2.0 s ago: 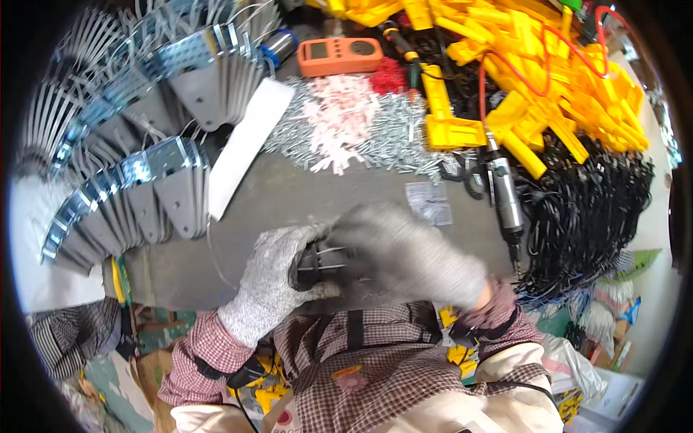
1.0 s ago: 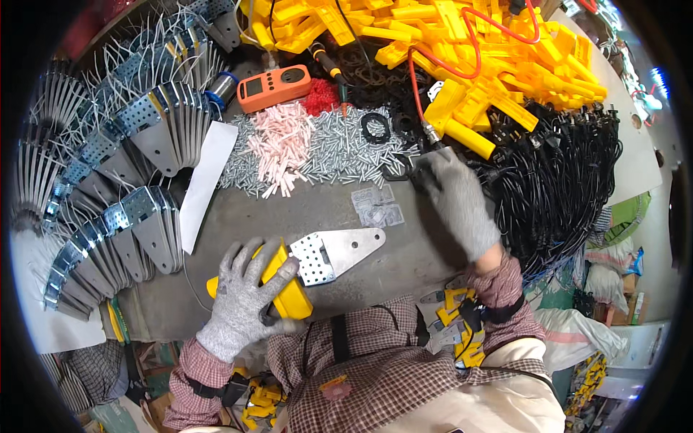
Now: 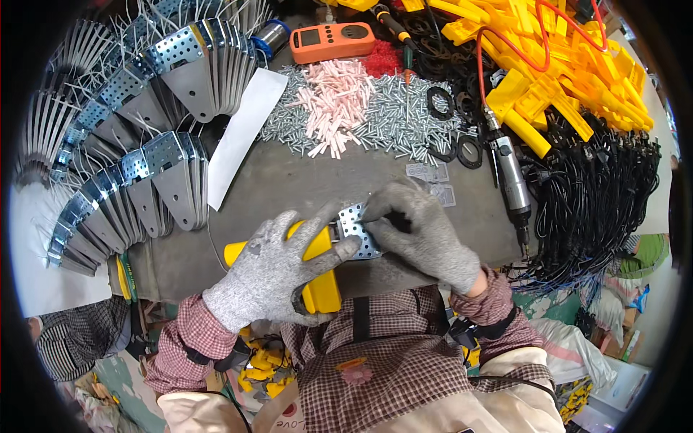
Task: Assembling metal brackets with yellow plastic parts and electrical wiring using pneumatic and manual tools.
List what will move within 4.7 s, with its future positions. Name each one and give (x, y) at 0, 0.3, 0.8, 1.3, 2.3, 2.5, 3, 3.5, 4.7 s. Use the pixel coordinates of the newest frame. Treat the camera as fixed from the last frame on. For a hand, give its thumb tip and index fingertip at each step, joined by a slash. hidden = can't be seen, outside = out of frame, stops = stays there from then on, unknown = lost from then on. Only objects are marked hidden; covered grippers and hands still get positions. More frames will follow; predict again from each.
metal heating plate with perforated bracket and white wires: (363, 232) (366, 255) (360, 252) (422, 217) (364, 224) (369, 218) (385, 221) (385, 229) (381, 236)
yellow T-shaped plastic handle shell: (316, 271) (323, 274) (325, 276) (331, 282) stops
silver pneumatic screwdriver: (511, 179) (511, 179) (511, 179) (511, 179) (511, 179) (511, 179) (511, 179) (506, 162) (450, 192)
left hand: (327, 319)/(348, 245) (333, 322)/(356, 245) (333, 317)/(356, 239) (335, 319)/(360, 247) (338, 326)/(350, 233) (338, 327)/(348, 233) (341, 327)/(347, 235) (342, 322)/(363, 254) (346, 323)/(363, 255)
right hand: (373, 226)/(374, 215) (356, 237)/(354, 224) (356, 235)/(344, 217) (360, 241)/(345, 220) (382, 253)/(361, 237) (370, 261)/(358, 247) (365, 271)/(354, 246) (507, 187)/(524, 142) (474, 168)/(472, 153)

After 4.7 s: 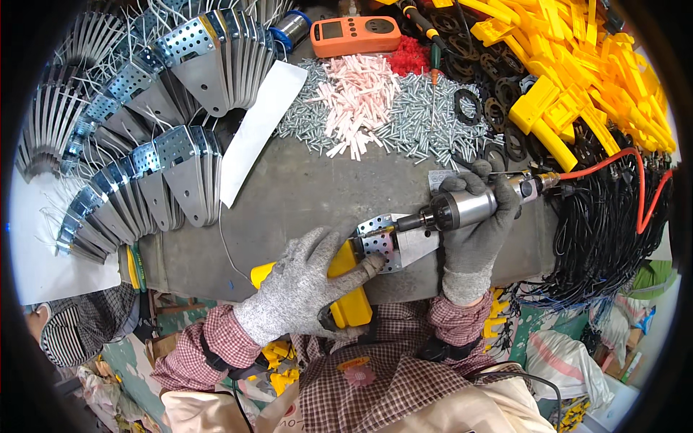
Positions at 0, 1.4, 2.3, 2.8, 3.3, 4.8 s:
metal heating plate with perforated bracket and white wires: (398, 242) (402, 234) (404, 228) (377, 235) (345, 244) (345, 244)
yellow T-shaped plastic handle shell: (346, 292) (365, 295) (369, 296) (380, 318) (431, 263) (422, 240)
silver pneumatic screwdriver: (473, 205) (476, 203) (484, 217) (535, 136) (525, 134) (525, 134)
left hand: (355, 329)/(378, 262) (366, 326)/(385, 257) (368, 329)/(376, 243) (430, 227)/(391, 214) (347, 167)/(355, 155) (429, 159)/(430, 141)
right hand: (500, 180)/(498, 164) (505, 178)/(501, 159) (520, 191)/(506, 175) (527, 131)/(533, 126) (433, 255)/(399, 225) (662, 177)/(669, 162)

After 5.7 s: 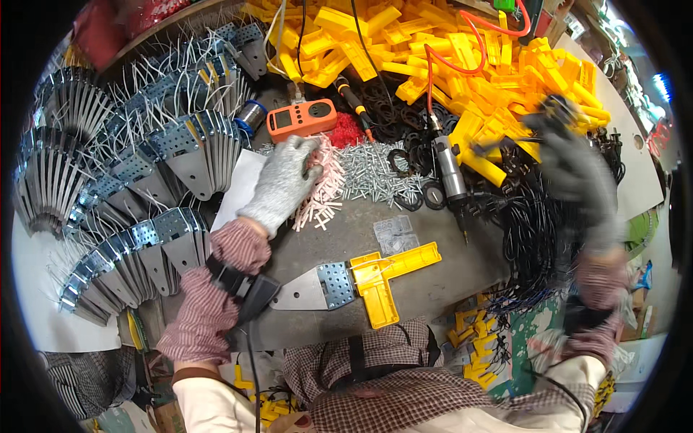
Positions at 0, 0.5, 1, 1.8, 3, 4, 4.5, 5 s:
black power cord: (541, 135) (441, 248) (445, 231) (447, 240) (444, 214) (443, 213) (443, 215) (427, 157)
small pink insulating sleeve: hidden hidden hidden hidden (339, 208) hidden hidden (407, 192)
left hand: (315, 170)/(316, 149) (325, 157)/(327, 149) (315, 269)/(323, 262) (310, 268)/(317, 257) (350, 218)/(357, 205) (336, 226)/(337, 215) (342, 228)/(342, 215) (364, 200)/(368, 181)
right hand: (552, 138)/(530, 135) (468, 285)/(451, 276) (437, 292)/(429, 282) (461, 282)/(446, 271) (368, 222)/(366, 219) (369, 234)/(372, 226) (368, 230)/(373, 225) (405, 194)/(404, 181)

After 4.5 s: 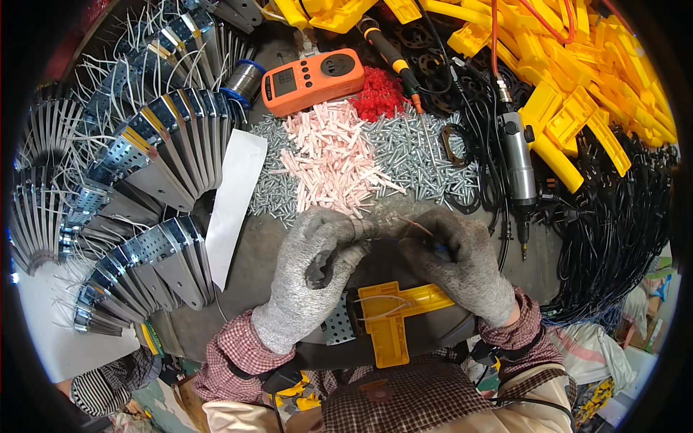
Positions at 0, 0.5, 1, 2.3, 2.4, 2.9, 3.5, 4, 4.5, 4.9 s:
black power cord: (505, 238) (490, 146) (516, 242) (510, 244) (512, 244) (524, 241) (517, 242) (496, 160) (499, 171) (499, 208)
small pink insulating sleeve: hidden (458, 195) (400, 265) (393, 242) (392, 243) hidden hidden (469, 208) hidden hidden
short red wire: hidden hidden hidden hidden hidden hidden hidden (409, 250) (427, 236) (413, 255)
left hand: (365, 247)/(366, 229) (397, 201)/(404, 175) (342, 209)/(347, 191) (384, 258)/(371, 237) (382, 255)/(370, 242) (261, 294)/(257, 296) (374, 108)/(388, 90) (385, 291)/(391, 295) (409, 255)/(405, 245) (398, 264)/(397, 252)
right hand: (402, 249)/(409, 238) (455, 197)/(456, 179) (408, 244)/(407, 235) (410, 244)/(398, 223) (407, 245)/(397, 225) (421, 239)/(411, 220) (415, 214)/(391, 224) (456, 187)/(428, 193) (454, 218)/(431, 213) (420, 261)/(422, 245)

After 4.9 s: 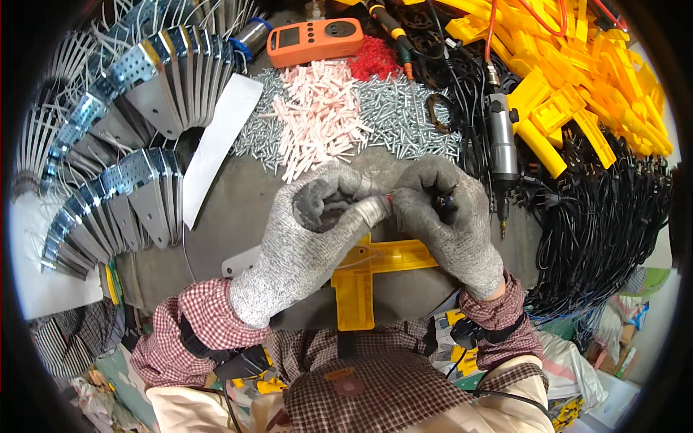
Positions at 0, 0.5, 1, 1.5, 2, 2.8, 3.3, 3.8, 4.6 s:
black power cord: (479, 162) (486, 217) (483, 220) (468, 130) (482, 216) (474, 217) (477, 221) (474, 219) (482, 222)
short red wire: (389, 200) (381, 211) (373, 222) (366, 231) (328, 246) (365, 232) (356, 236) (348, 240) hidden
left hand: (373, 205)/(373, 196) (352, 302)/(353, 285) (356, 237)/(354, 223) (352, 237)/(349, 213) (358, 238)/(360, 227) (360, 243)/(363, 221) (355, 265)/(361, 253) (354, 250)/(355, 231) (354, 257)/(366, 240)
right hand: (395, 209)/(399, 192) (380, 241)/(374, 223) (386, 224)/(379, 216) (413, 185)/(406, 175) (388, 207)/(379, 193) (378, 234)/(374, 222) (375, 245)/(371, 233) (373, 241)/(370, 235) (374, 252)/(368, 231)

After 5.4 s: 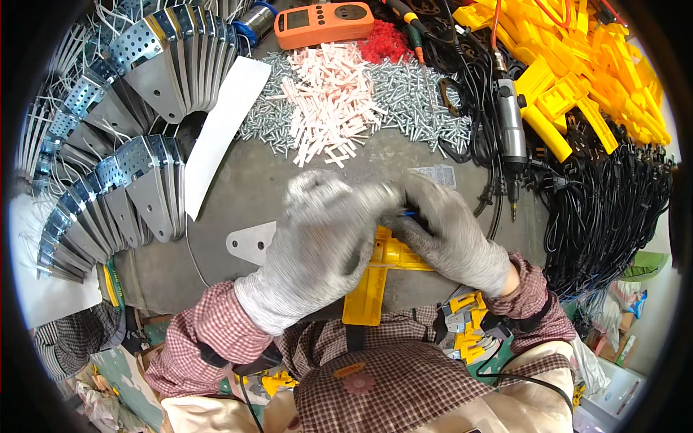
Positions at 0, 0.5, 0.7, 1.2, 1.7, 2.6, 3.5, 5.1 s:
black power cord: (498, 206) (496, 201) (499, 200) (488, 160) (478, 167) (489, 197) (486, 202) (486, 202)
short red wire: hidden (333, 210) (343, 217) (370, 229) hidden hidden hidden hidden
left hand: (362, 226)/(376, 210) (333, 214)/(343, 184) (308, 242)/(320, 205) (357, 283)/(377, 265) (359, 263)/(367, 248) (357, 248)/(363, 205) (360, 260)/(360, 226) (347, 248)/(371, 207)
right hand: (389, 231)/(386, 206) (386, 219)/(388, 212) (383, 213)/(388, 217) (408, 211)/(396, 195) (415, 243)/(399, 224) (391, 246)/(386, 222) (376, 249)/(366, 218) (381, 241)/(370, 223)

